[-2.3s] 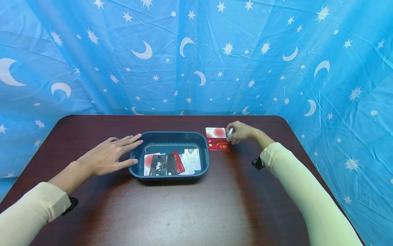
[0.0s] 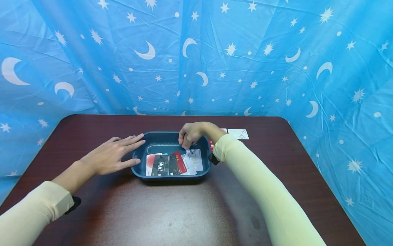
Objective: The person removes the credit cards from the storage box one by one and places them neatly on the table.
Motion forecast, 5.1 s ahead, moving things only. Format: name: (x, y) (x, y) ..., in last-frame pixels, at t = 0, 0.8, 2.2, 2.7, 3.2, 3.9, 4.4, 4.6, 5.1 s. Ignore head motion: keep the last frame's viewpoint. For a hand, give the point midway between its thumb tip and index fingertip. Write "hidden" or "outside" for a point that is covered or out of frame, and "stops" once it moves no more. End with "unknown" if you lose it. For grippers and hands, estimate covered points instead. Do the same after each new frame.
white VIP card: (190, 164) (190, 164) (189, 164) (189, 164) (188, 163) (197, 152) (204, 141) (207, 137) (221, 132)
right hand: (178, 147) (177, 152) (177, 155) (177, 157) (180, 153) (189, 142) (204, 132) (209, 128) (224, 125)

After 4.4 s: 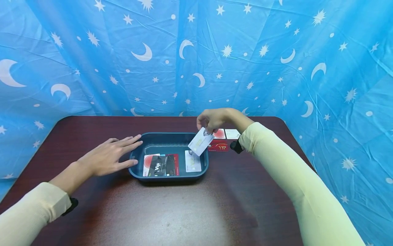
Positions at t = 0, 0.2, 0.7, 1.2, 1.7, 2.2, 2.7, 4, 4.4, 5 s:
white VIP card: (201, 141) (205, 137) (218, 132) (227, 131) (233, 135) (240, 141) (240, 144) stops
right hand: (201, 132) (206, 129) (221, 125) (229, 126) (235, 131) (242, 138) (243, 142) stops

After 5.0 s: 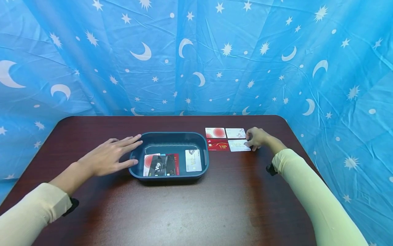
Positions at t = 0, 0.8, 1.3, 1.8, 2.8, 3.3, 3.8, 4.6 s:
right hand: (243, 143) (239, 136) (213, 127) (192, 135) (184, 149) (181, 152) (178, 153) (178, 154)

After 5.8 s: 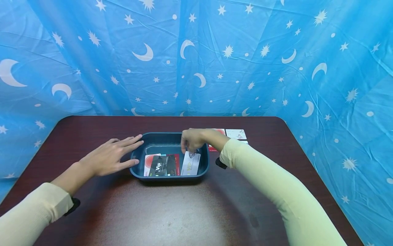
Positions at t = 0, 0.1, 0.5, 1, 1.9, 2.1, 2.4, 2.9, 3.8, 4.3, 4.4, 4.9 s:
white VIP card: (190, 163) (191, 163) (192, 162) (196, 151) (212, 134) (216, 132) (221, 135) (224, 146) (223, 156) stops
right hand: (184, 153) (184, 154) (185, 153) (193, 140) (213, 126) (217, 125) (222, 127) (225, 141) (224, 151) (224, 154) stops

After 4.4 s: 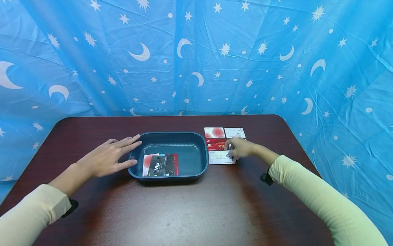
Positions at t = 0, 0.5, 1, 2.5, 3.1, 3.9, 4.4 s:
right hand: (222, 153) (221, 154) (222, 154) (177, 135) (167, 145) (155, 155) (153, 157)

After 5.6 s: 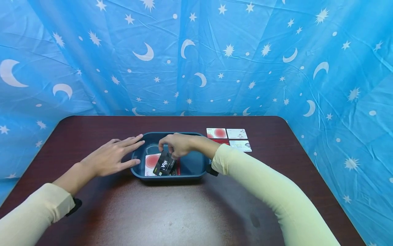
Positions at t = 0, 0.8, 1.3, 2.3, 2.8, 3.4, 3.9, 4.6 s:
black VIP card: (165, 163) (183, 163) (202, 154) (234, 141) (241, 147) (246, 153) (247, 158) (246, 158)
right hand: (161, 155) (182, 153) (202, 145) (238, 134) (246, 140) (252, 148) (252, 153) (250, 154)

